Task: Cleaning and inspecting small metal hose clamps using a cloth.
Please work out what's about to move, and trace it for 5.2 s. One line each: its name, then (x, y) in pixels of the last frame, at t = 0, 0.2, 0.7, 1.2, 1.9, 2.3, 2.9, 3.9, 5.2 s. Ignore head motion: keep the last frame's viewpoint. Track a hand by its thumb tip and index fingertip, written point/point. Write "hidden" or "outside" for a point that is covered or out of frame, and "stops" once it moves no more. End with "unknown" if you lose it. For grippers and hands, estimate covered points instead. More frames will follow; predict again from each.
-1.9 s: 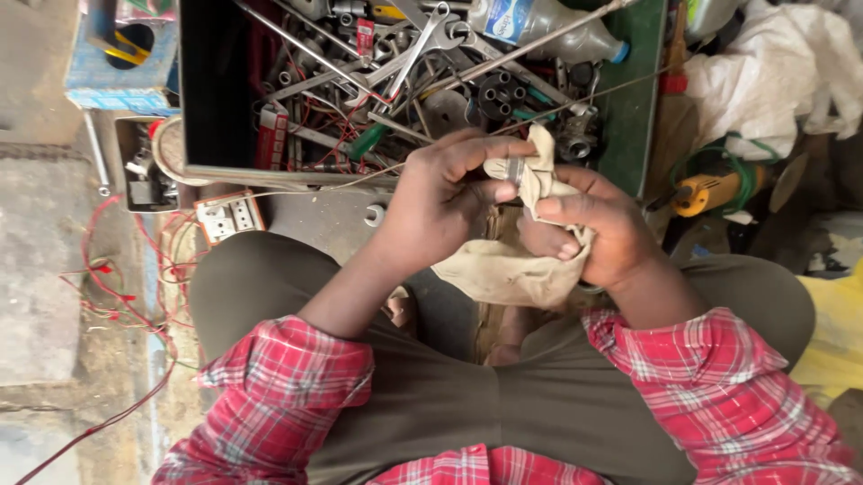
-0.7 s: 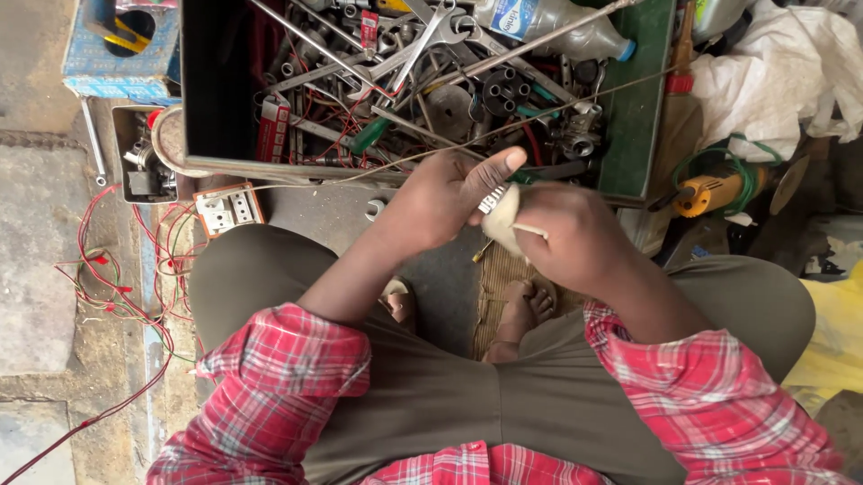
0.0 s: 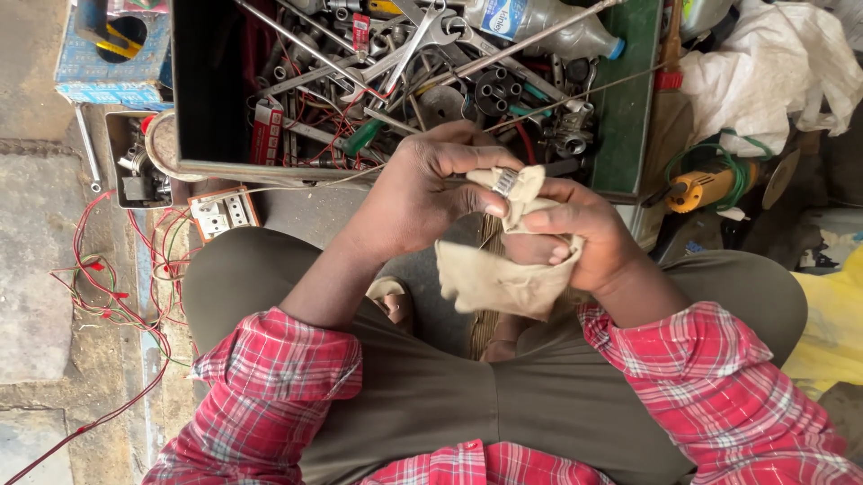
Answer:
beige cloth rag: (512, 263) (518, 262) (492, 180) (522, 280) (489, 220) (469, 254) (489, 274) (492, 263) (519, 233)
small slotted metal ring clamp: (506, 181) (512, 184) (521, 186) (531, 188) (522, 166) (518, 155) (513, 160) (498, 174) (516, 171)
left hand: (501, 209)/(520, 170) (509, 209)/(531, 167) (502, 166)/(495, 114) (514, 193)/(543, 127) (496, 169)/(494, 101) (507, 161)/(517, 126) (499, 168)/(522, 105) (494, 194)/(525, 126) (504, 196)/(523, 153)
right hand: (537, 221)/(510, 208) (553, 223)/(522, 217) (492, 205)/(495, 167) (581, 265)/(515, 234) (469, 246)/(473, 197) (480, 230)/(481, 179) (494, 244)/(484, 190) (560, 222)/(491, 200) (516, 212)/(507, 203)

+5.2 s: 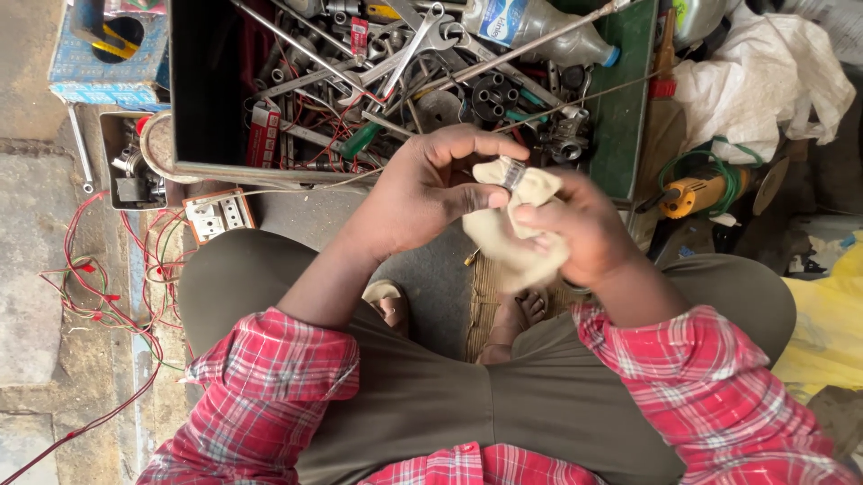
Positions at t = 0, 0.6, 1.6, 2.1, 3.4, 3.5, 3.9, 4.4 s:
beige cloth rag: (516, 236) (501, 212) (501, 189) (498, 200) (522, 161) (520, 165) (521, 172) (507, 182)
small slotted metal ring clamp: (514, 174) (488, 196) (470, 148) hidden hidden hidden hidden hidden
left hand: (502, 198)/(521, 156) (507, 166)/(493, 205) (487, 170)/(464, 141) (475, 164)/(486, 153) (500, 190)/(516, 171) (503, 189)/(518, 170) (512, 199)/(519, 180) (497, 181)/(495, 165)
right hand: (514, 214)/(505, 205) (516, 213)/(512, 199) (499, 204)/(502, 189) (485, 245)/(486, 202) (495, 227)/(516, 187) (490, 225)/(515, 187) (500, 220)/(523, 163) (486, 228)/(512, 174)

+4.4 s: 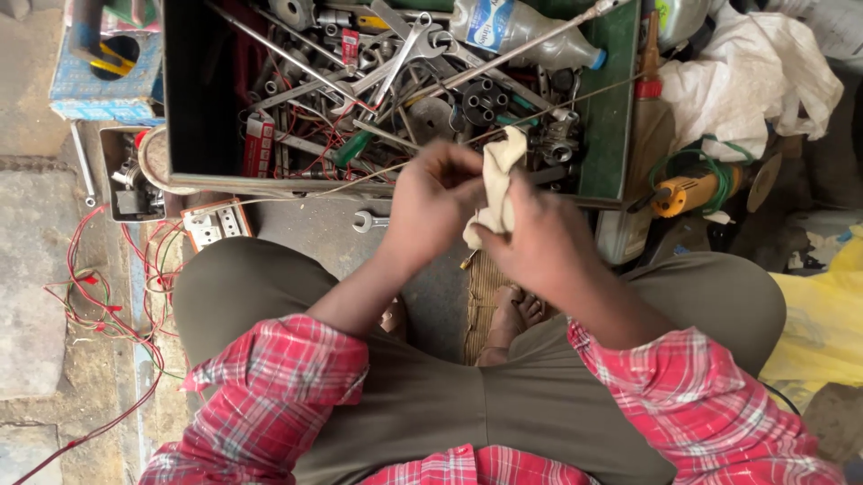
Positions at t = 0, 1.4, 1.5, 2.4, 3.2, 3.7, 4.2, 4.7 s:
beige cloth rag: (498, 186) (472, 219) (500, 219) (477, 232) (497, 222) (502, 209) (503, 219) (507, 194)
small slotted metal ring clamp: hidden hidden (476, 184) hidden hidden (484, 183) (484, 183) (494, 172)
left hand: (488, 185)/(485, 170) (471, 175)/(483, 176) (473, 186)/(483, 162) (483, 194)/(490, 159) (486, 200)/(502, 177) (479, 197)/(494, 156) (477, 190)/(485, 165) (481, 188)/(493, 159)
right hand: (479, 231)/(503, 178) (491, 212)/(490, 193) (496, 211)/(490, 193) (498, 200)/(492, 184) (510, 215)/(506, 208) (501, 200)/(500, 191) (507, 204)/(499, 198) (502, 190)/(506, 179)

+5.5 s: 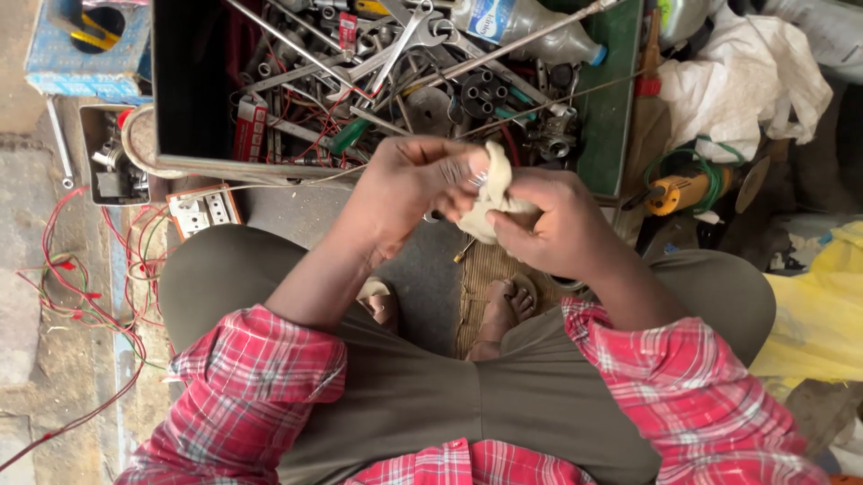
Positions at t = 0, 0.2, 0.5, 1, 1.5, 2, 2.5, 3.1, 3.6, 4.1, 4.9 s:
beige cloth rag: (494, 202) (492, 217) (466, 230) (455, 222) (463, 253) (476, 253) (472, 242) (457, 242) (459, 242) (459, 246) (488, 248)
small slotted metal ring clamp: (480, 178) (481, 180) (478, 168) (484, 165) (490, 162) (497, 158) (490, 166) (482, 175) (482, 171) (479, 176) (489, 175)
left hand: (477, 163)/(487, 160) (476, 194)/(500, 161) (473, 164)/(483, 137) (472, 165)/(478, 126) (483, 157)/(495, 137) (488, 167)/(500, 137) (482, 163)/(493, 139) (480, 164)/(485, 157) (478, 162)/(488, 146) (478, 171)/(495, 140) (476, 190)/(492, 156)
right hand: (493, 224)/(494, 211) (494, 222)/(479, 206) (488, 191)/(488, 185) (481, 199)/(473, 176) (479, 206)/(469, 195) (502, 196)/(494, 203) (489, 197)/(480, 202) (490, 200)/(488, 194) (486, 198)/(487, 191) (486, 202)/(476, 194) (496, 201)/(481, 202)

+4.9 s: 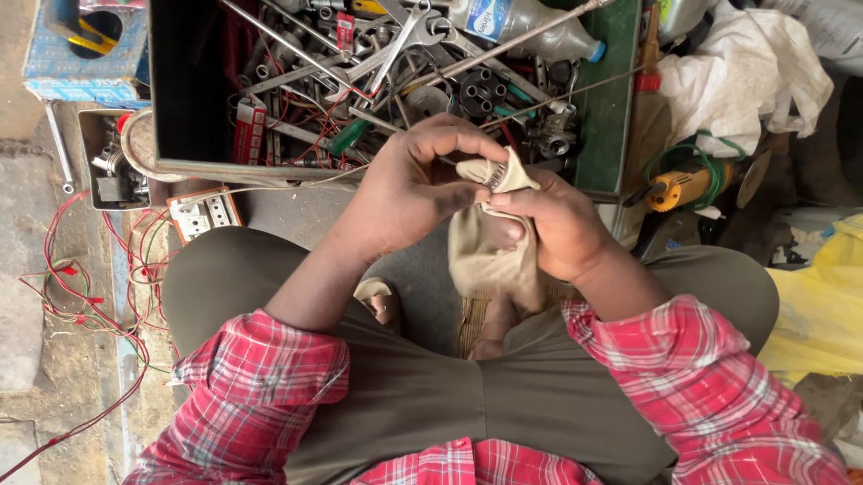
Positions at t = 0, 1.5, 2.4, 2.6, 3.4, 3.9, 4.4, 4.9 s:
beige cloth rag: (494, 249) (480, 262) (491, 225) (470, 252) (486, 181) (495, 248) (496, 198) (473, 185)
small slotted metal ring clamp: (496, 175) (498, 182) (495, 186) (492, 168) (501, 172) (517, 172) (510, 166) (504, 166)
left hand: (483, 190)/(500, 157) (484, 196)/(500, 163) (484, 200)/(504, 164) (490, 186)/(501, 161) (492, 186)/(496, 155) (501, 183)/(518, 114) (499, 176)/(501, 103) (496, 166)/(493, 112)
right hand: (502, 202)/(487, 202) (507, 205)/(476, 191) (499, 209)/(496, 217) (496, 202)/(487, 203) (490, 199)/(492, 186) (492, 248)/(484, 229) (490, 218)/(489, 200) (489, 205)/(486, 170)

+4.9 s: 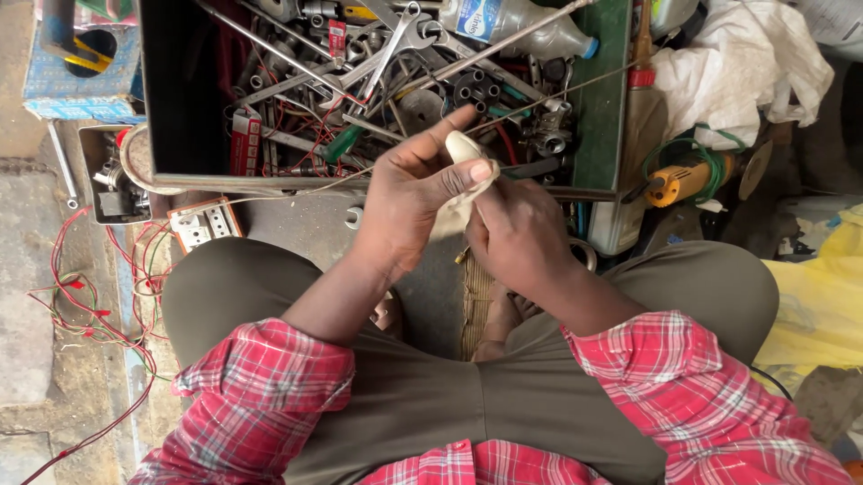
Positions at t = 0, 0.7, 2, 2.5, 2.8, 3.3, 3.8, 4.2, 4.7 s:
beige cloth rag: (461, 189) (493, 250) (493, 270) (484, 240) (477, 216) (496, 269) (503, 198) (476, 207) (468, 247)
small slotted metal ring clamp: (489, 169) (479, 169) (486, 191) (473, 202) (468, 204) (480, 187) (435, 135) (478, 167) (481, 171)
left hand: (481, 169)/(477, 115) (471, 190)/(495, 147) (484, 212)/(497, 181) (492, 177)/(468, 187) (488, 170)/(460, 200) (486, 215)/(491, 187) (414, 120)/(420, 125) (475, 182)/(477, 117) (482, 175)/(462, 195)
right hand: (478, 208)/(473, 174) (511, 204)/(484, 203) (508, 205)/(497, 221) (502, 196)/(486, 221) (481, 220)/(490, 217) (514, 189)/(495, 203) (519, 186)/(483, 180) (481, 213)/(485, 205) (481, 235)/(463, 235)

